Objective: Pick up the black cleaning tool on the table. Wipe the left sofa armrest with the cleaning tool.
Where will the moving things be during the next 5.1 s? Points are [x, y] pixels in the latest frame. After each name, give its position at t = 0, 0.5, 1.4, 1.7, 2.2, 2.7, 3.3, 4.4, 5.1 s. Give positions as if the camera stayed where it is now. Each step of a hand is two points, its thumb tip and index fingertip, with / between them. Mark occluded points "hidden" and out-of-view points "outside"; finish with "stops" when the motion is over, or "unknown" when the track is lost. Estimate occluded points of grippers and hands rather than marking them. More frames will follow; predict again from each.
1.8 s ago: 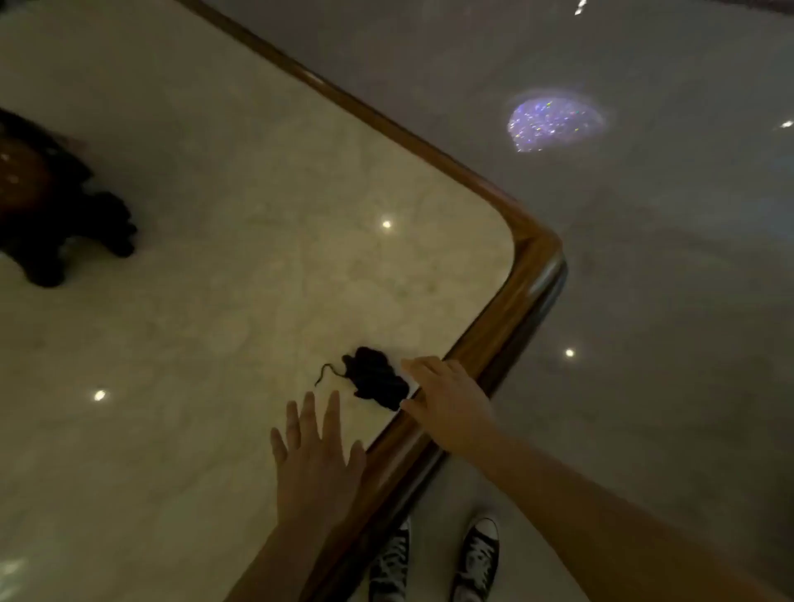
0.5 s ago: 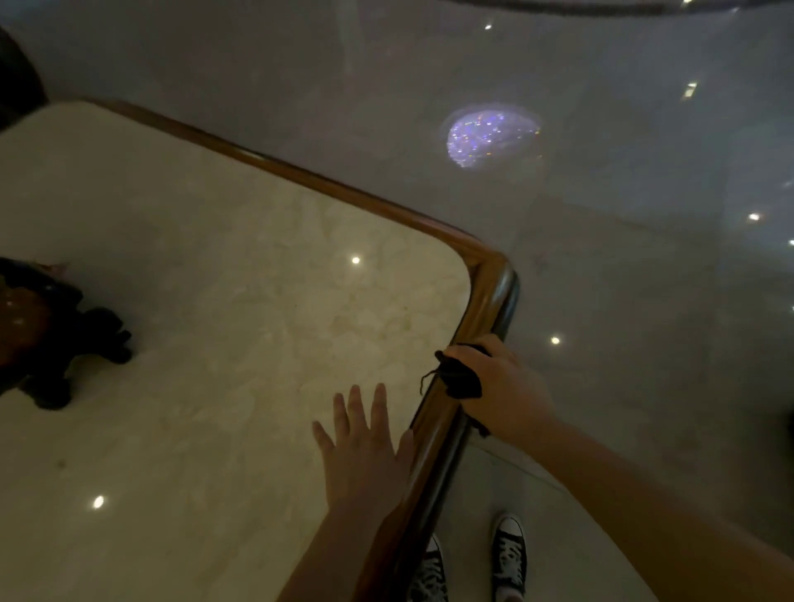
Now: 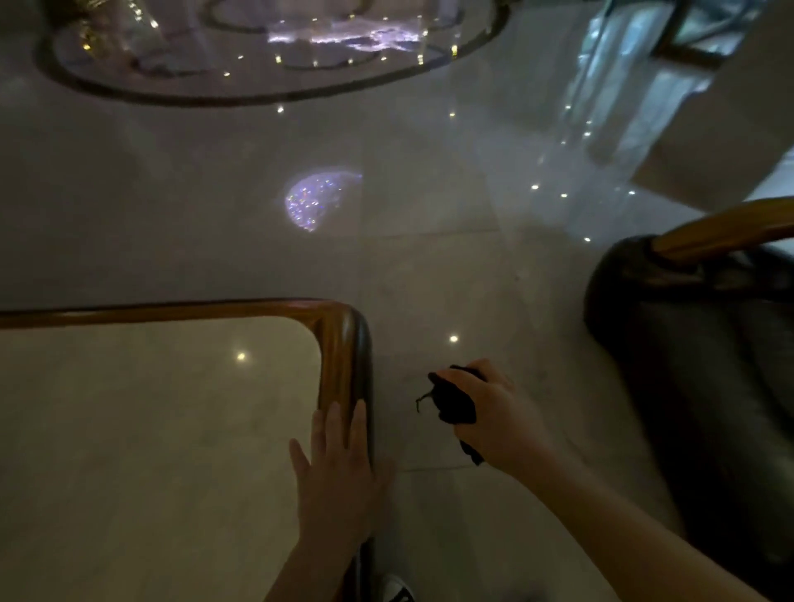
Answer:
black cleaning cloth: [454, 401] [770, 452] outside outside outside outside outside outside outside
left hand: [387, 453]/[358, 416] [652, 450]/[614, 384] outside outside outside outside outside outside outside
right hand: [453, 415]/[440, 371] [754, 467]/[752, 404] outside outside outside outside outside outside outside

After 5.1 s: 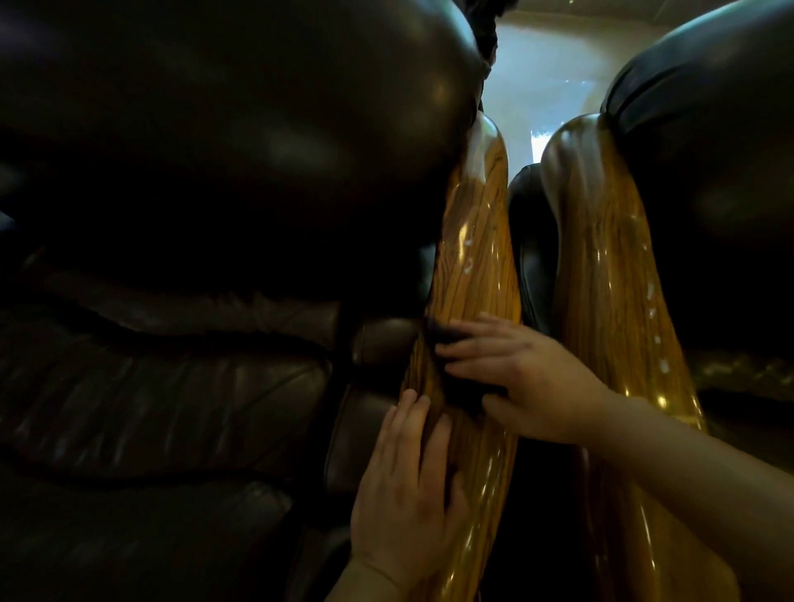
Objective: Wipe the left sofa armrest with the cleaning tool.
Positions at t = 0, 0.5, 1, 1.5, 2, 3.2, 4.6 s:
black cleaning cloth: [457, 370] [409, 364] [444, 380] [499, 316] [498, 280] [488, 291] [455, 212]
left hand: [454, 468]/[442, 414] [451, 475]/[446, 452] [444, 460]/[442, 426] [470, 357]/[443, 303] [471, 363]/[449, 315] [463, 362]/[449, 323] [471, 375]/[458, 326]
right hand: [477, 387]/[439, 366] [412, 386]/[379, 356] [436, 383]/[418, 349] [487, 329]/[515, 282] [495, 285]/[504, 244] [477, 300]/[495, 251] [456, 238]/[442, 206]

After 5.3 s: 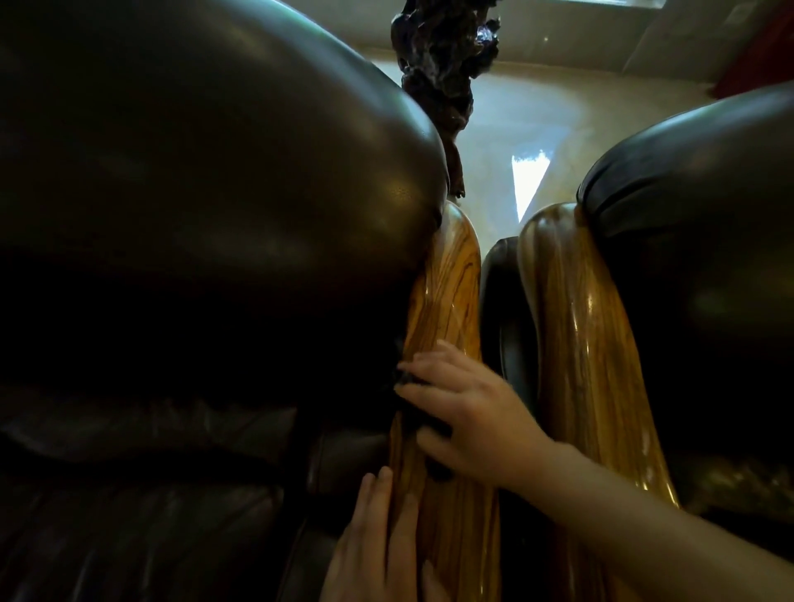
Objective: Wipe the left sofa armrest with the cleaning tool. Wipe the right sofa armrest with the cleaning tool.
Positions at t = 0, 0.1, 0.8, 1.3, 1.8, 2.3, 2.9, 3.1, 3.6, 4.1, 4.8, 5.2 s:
black cleaning cloth: [417, 403] [427, 338] [401, 448] [439, 593] outside outside outside outside outside [660, 593] [622, 580] [592, 501]
left hand: [432, 560]/[419, 501] [436, 572]/[419, 499] [375, 585]/[379, 523] outside outside outside outside/[501, 512] [503, 576]/[488, 484] [498, 577]/[487, 487] [496, 552]/[478, 475] [495, 482]/[487, 412] [492, 480]/[482, 410]
right hand: [414, 423]/[394, 389] [424, 346]/[410, 314] [401, 482]/[393, 438] outside/[448, 551] outside outside outside outside outside outside outside/[621, 596] [589, 556]/[589, 501]

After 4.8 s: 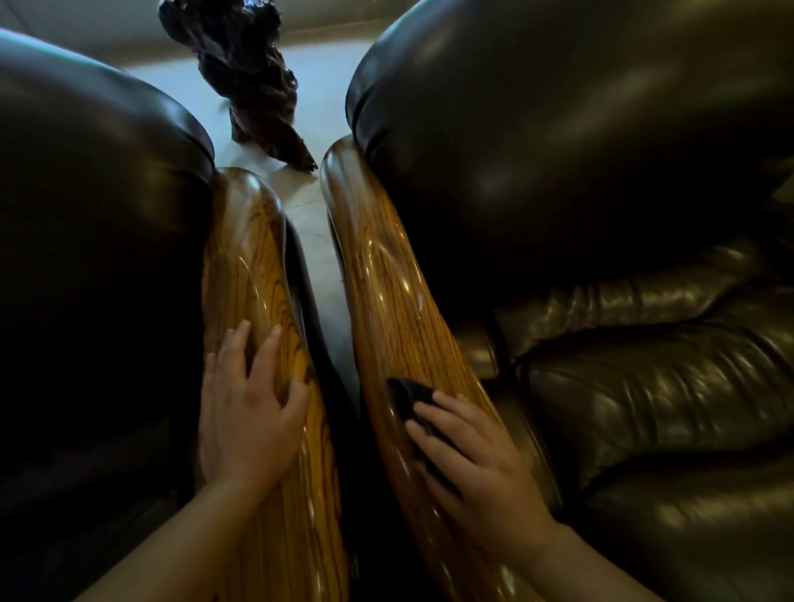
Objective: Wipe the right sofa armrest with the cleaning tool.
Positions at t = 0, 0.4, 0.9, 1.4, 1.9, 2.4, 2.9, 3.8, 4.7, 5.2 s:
black cleaning cloth: [411, 405] [378, 358] [357, 309] [381, 340] [439, 348] [398, 234] [386, 247] [335, 287] [413, 488] [430, 472]
left hand: [300, 378]/[276, 326] [302, 378]/[275, 326] [303, 382]/[275, 327] [299, 383]/[275, 328] [297, 386]/[273, 329] [298, 383]/[276, 328] [300, 377]/[273, 321] [300, 380]/[274, 325] [298, 385]/[270, 336] [324, 584]/[276, 515]
right hand: [420, 457]/[410, 416] [384, 400]/[377, 360] [359, 348]/[357, 305] [387, 402]/[387, 351] [427, 412]/[427, 369] [385, 246]/[407, 213] [379, 263]/[393, 225] [341, 298]/[345, 300] [455, 524]/[421, 488] [443, 525]/[434, 473]

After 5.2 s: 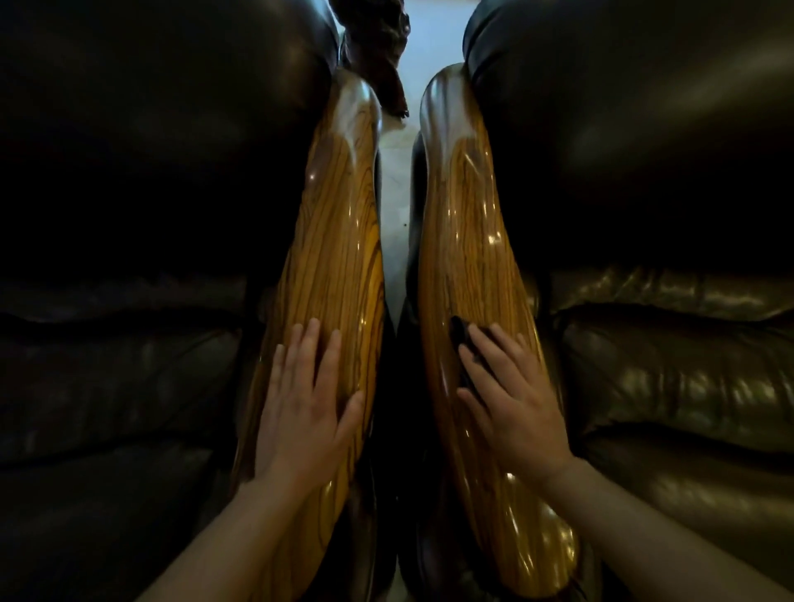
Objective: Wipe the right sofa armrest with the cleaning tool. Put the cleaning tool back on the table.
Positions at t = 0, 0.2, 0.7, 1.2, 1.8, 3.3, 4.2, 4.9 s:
black cleaning cloth: [463, 341] [469, 380] [397, 432] [298, 549] hidden hidden hidden hidden
left hand: [359, 392]/[334, 333] [353, 395]/[331, 337] [279, 528]/[246, 444] outside unknown
right hand: [463, 384]/[466, 344] [467, 421]/[468, 383] [385, 437]/[378, 409] [274, 567]/[269, 510] unknown

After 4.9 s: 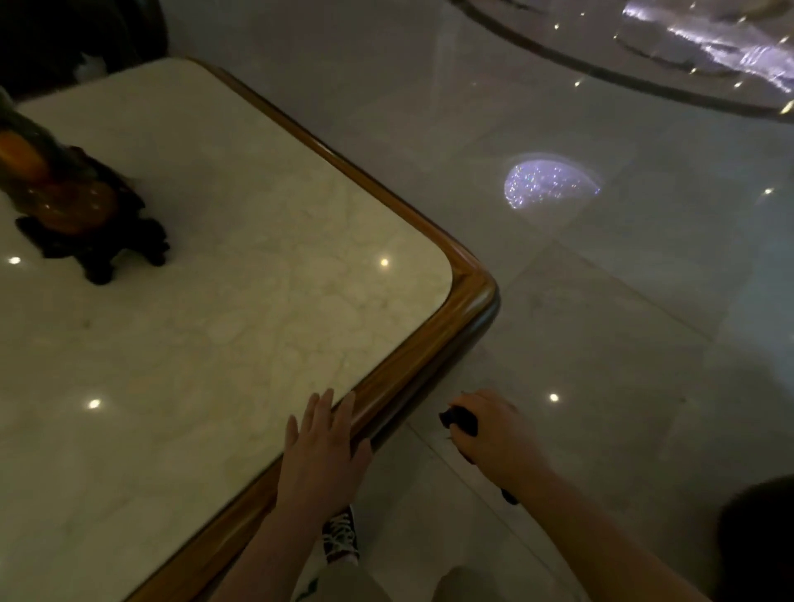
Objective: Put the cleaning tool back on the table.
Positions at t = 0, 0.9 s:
black cleaning cloth: [462, 423] [344, 336]
left hand: [368, 432]/[347, 387] [309, 355]/[294, 339]
right hand: [453, 424]/[448, 408] [336, 332]/[337, 322]

